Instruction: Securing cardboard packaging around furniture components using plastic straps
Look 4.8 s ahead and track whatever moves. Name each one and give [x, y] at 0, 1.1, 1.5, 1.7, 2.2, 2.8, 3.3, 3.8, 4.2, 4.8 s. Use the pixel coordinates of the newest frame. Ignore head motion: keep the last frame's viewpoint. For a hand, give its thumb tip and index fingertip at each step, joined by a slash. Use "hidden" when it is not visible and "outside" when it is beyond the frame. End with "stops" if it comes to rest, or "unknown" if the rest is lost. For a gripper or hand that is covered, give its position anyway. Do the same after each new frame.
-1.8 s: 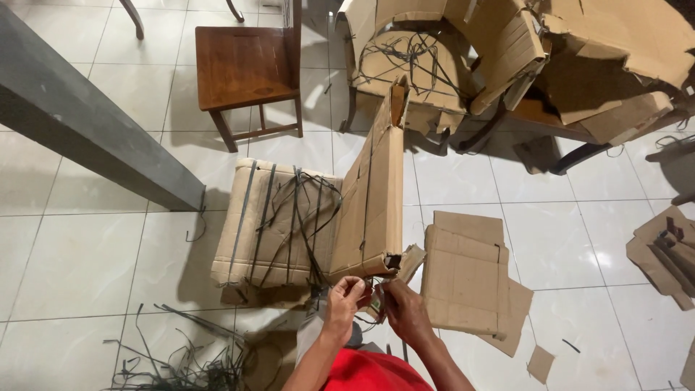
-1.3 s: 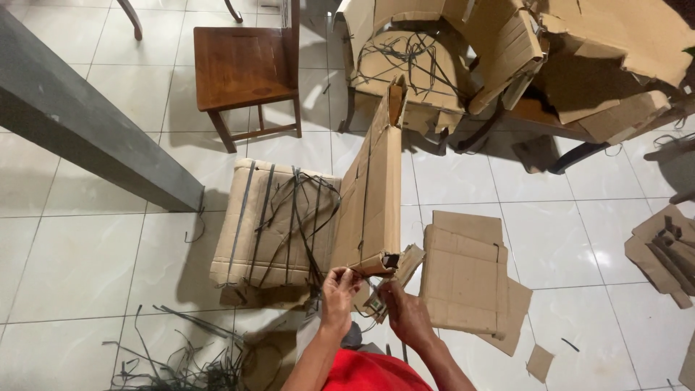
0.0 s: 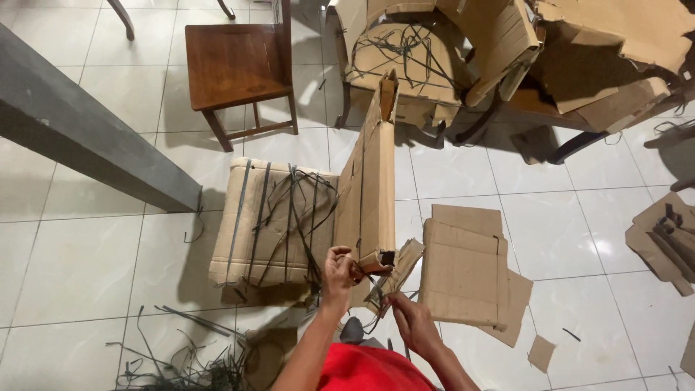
black plastic strap: [369, 278] [366, 274] [361, 250] [360, 242] [358, 241] [357, 238] [359, 238] [359, 238] [359, 238] [356, 246]
left hand: [352, 257]/[350, 249] [369, 279]/[359, 246] [368, 279]/[359, 245] [371, 279]/[361, 246] [371, 278]/[361, 245] [371, 279]/[361, 245] [370, 280]/[362, 245] [371, 280]/[362, 244] [370, 279]/[361, 245] [379, 283]/[341, 246]
right hand: [396, 308]/[386, 302] [395, 294]/[384, 294] [398, 231]/[396, 229] [391, 225]/[386, 231] [392, 214]/[392, 209] [396, 212]/[391, 212] [395, 221]/[393, 221] [399, 224]/[392, 221] [395, 228]/[387, 226] [410, 233]/[394, 225]

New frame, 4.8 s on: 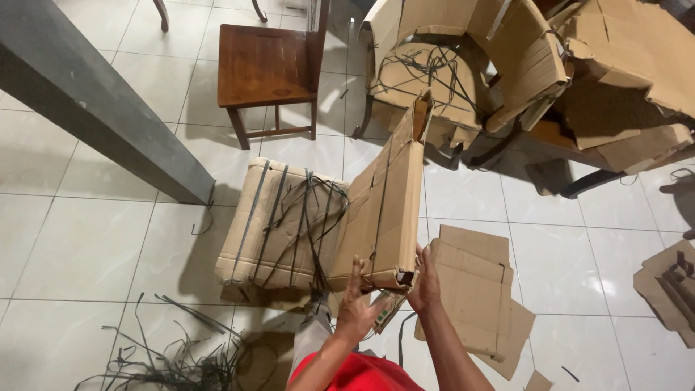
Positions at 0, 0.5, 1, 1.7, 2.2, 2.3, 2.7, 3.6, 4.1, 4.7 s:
black plastic strap: [374, 258] [372, 274] [381, 247] stops
black plastic strap: hidden hidden hidden hidden [335, 209] [334, 204] [305, 196] [351, 291] [379, 293] [379, 321]
left hand: [392, 298]/[357, 257] [368, 305]/[359, 274] [349, 325]/[347, 303] [339, 265]/[338, 251] [351, 242]/[348, 235] [348, 239]/[349, 232] [316, 234]/[319, 229] [345, 318]/[340, 295] [355, 309]/[354, 292] [345, 325]/[349, 334]
right hand: [428, 251]/[410, 242] [411, 271]/[397, 268] [394, 301]/[385, 308] [389, 351]/[383, 357] unknown

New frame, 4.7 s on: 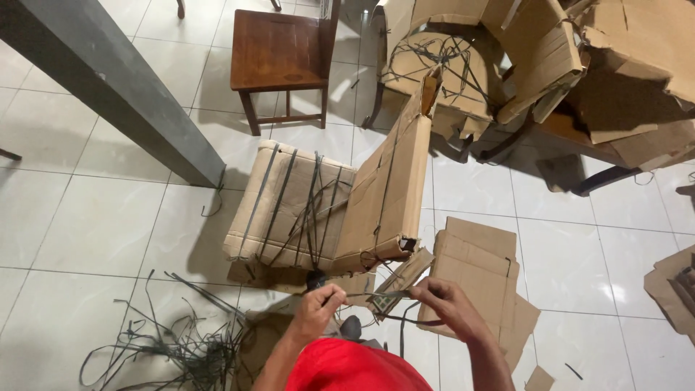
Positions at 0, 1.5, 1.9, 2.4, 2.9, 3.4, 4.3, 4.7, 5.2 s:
black plastic strap: [375, 293] [427, 73] [421, 62] [415, 93] [386, 145] [371, 185] [361, 227] [362, 230] [364, 238]
left hand: [342, 295]/[345, 305] [325, 110]/[336, 113] [362, 91]/[368, 91] [374, 124]/[382, 129] [372, 161]/[375, 167] [358, 209]/[362, 214] [353, 274]/[355, 277] [362, 282]/[365, 285] [368, 285]/[371, 287]
right hand: [418, 290]/[417, 303] [522, 101]/[519, 107] [492, 93]/[486, 96] [453, 139]/[446, 147] [436, 175]/[434, 186] [407, 261]/[407, 264] [376, 297]/[378, 291] [373, 317]/[370, 311] [375, 325]/[371, 318]

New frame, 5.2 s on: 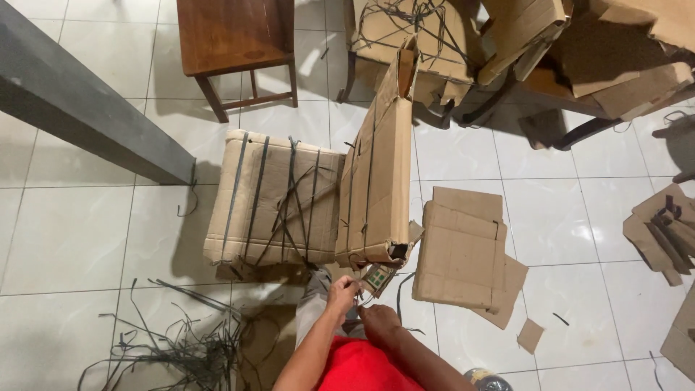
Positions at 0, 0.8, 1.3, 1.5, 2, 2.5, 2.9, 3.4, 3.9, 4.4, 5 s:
right hand: [370, 322]/[365, 314] [357, 277]/[365, 278] [356, 273]/[368, 280] [355, 279]/[365, 278] [364, 292]/[351, 277] [371, 286]/[360, 267] [368, 283]/[363, 275] [370, 287]/[370, 275] [373, 294]/[366, 281] [368, 295]/[354, 270] [352, 279]/[356, 284]

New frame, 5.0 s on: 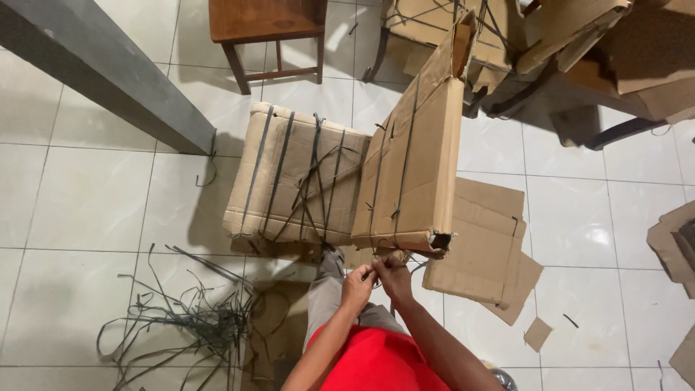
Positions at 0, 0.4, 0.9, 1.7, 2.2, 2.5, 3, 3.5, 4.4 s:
left hand: [374, 274]/[377, 276] [371, 271]/[373, 274] [375, 265]/[374, 274] [371, 268]/[372, 271] [363, 269]/[363, 270] [370, 259]/[365, 261] [370, 255]/[365, 253] [372, 256]/[371, 258] [361, 270]/[353, 285]
right hand: [372, 262]/[374, 267] [380, 272]/[382, 271] [382, 290]/[381, 285] [380, 273]/[382, 272] [381, 270]/[375, 269] [374, 263]/[378, 263] [377, 263]/[377, 265] [377, 262]/[377, 268] [376, 263]/[377, 262]

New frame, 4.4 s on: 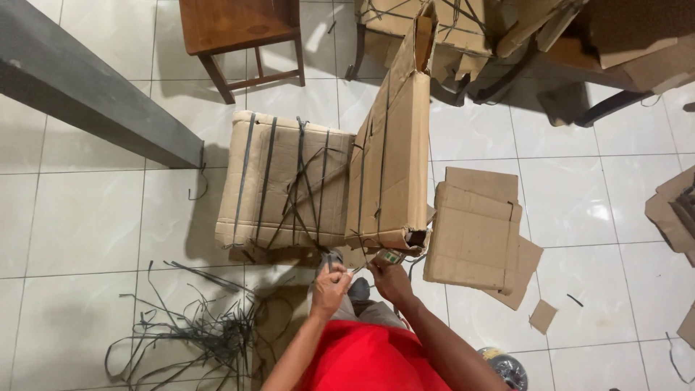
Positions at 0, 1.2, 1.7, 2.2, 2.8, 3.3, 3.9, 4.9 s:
left hand: [352, 275]/[346, 291] [356, 252]/[351, 255] [361, 248]/[346, 256] [357, 242]/[347, 253] [352, 241]/[340, 249] [348, 241]/[338, 244] [354, 243]/[348, 241] [358, 237]/[353, 232]
right hand: [368, 266]/[370, 265] [394, 263]/[392, 257] [386, 255]/[378, 253] [380, 264]/[374, 260] [372, 269]/[368, 259] [384, 265]/[378, 265] [396, 257]/[393, 261] [389, 262]/[390, 271]

